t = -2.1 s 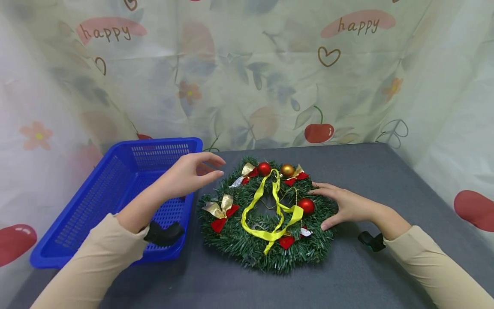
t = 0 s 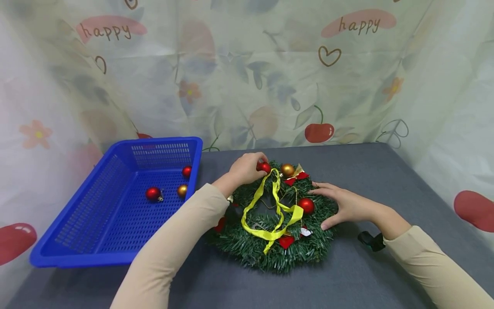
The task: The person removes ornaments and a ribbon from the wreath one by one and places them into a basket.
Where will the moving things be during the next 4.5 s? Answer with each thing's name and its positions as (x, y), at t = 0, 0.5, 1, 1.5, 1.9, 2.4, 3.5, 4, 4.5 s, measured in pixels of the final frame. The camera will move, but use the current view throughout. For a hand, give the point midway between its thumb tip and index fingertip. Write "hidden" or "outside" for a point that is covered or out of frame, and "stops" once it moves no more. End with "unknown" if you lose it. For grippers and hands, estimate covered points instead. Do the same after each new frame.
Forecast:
red ball ornament: (264, 167) (266, 169) (264, 163) (260, 164) (260, 163) (255, 167) (232, 169) (221, 168) (209, 165)
left hand: (267, 168) (268, 168) (266, 163) (262, 164) (261, 164) (257, 167) (235, 170) (224, 168) (211, 165)

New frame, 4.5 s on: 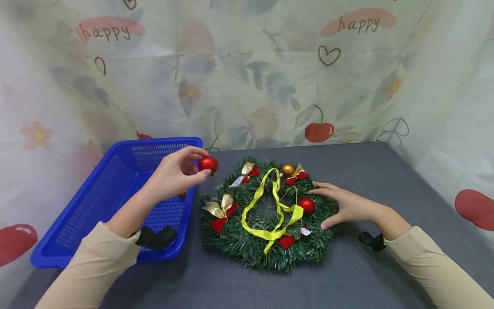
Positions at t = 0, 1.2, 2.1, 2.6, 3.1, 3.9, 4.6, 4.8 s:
red ball ornament: (208, 165) (179, 165) (171, 165) (169, 167) (170, 172) (122, 248) stops
left hand: (210, 165) (183, 163) (174, 163) (173, 166) (173, 172) (178, 177) (193, 168) (232, 182)

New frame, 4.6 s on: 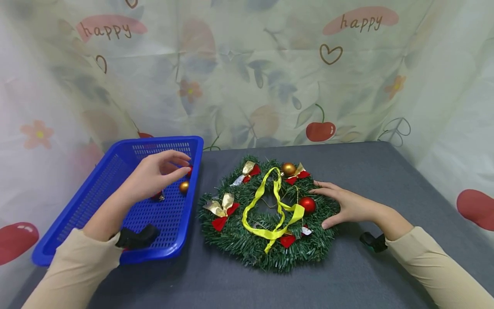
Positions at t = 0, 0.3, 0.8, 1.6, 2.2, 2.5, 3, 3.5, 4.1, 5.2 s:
red ball ornament: (307, 205) (307, 205) (307, 205) (308, 205) (307, 204) (308, 201) (304, 195) (297, 192) (283, 187) (255, 183)
left hand: (194, 167) (233, 181) (291, 208) (309, 200) (310, 204) (310, 201) (305, 196) (297, 192) (285, 189) (258, 182)

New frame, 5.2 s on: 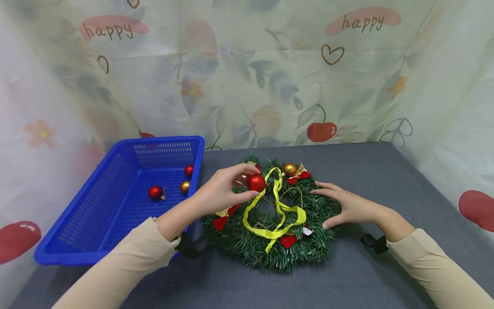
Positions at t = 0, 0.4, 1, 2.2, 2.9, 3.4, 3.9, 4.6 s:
red ball ornament: (256, 183) (245, 179) (225, 169) (197, 159) (186, 156) (178, 155) stops
left hand: (259, 183) (249, 178) (229, 170) (202, 159) (192, 155) (184, 153) (182, 153) (182, 159)

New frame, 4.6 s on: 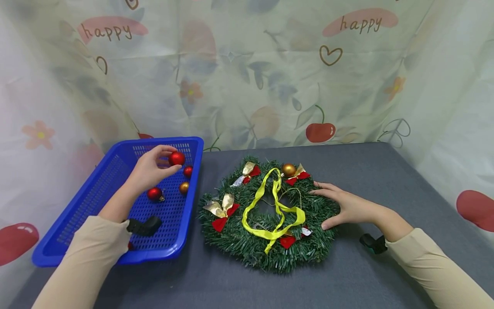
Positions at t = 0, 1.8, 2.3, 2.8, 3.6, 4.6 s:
red ball ornament: (177, 159) (183, 171) (169, 203) stops
left hand: (181, 159) (188, 170) (189, 163) (210, 161) (249, 170) (285, 167)

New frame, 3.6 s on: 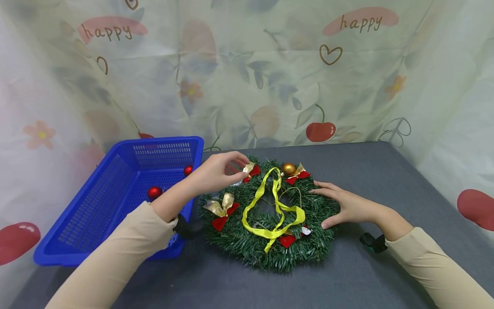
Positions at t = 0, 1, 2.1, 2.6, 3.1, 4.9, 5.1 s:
gold ball ornament: (289, 169) (289, 169) (287, 171) (286, 167) (282, 164) (248, 167) (245, 168)
left hand: (249, 170) (285, 167) (290, 170) (288, 165) (283, 164) (251, 168) (247, 168)

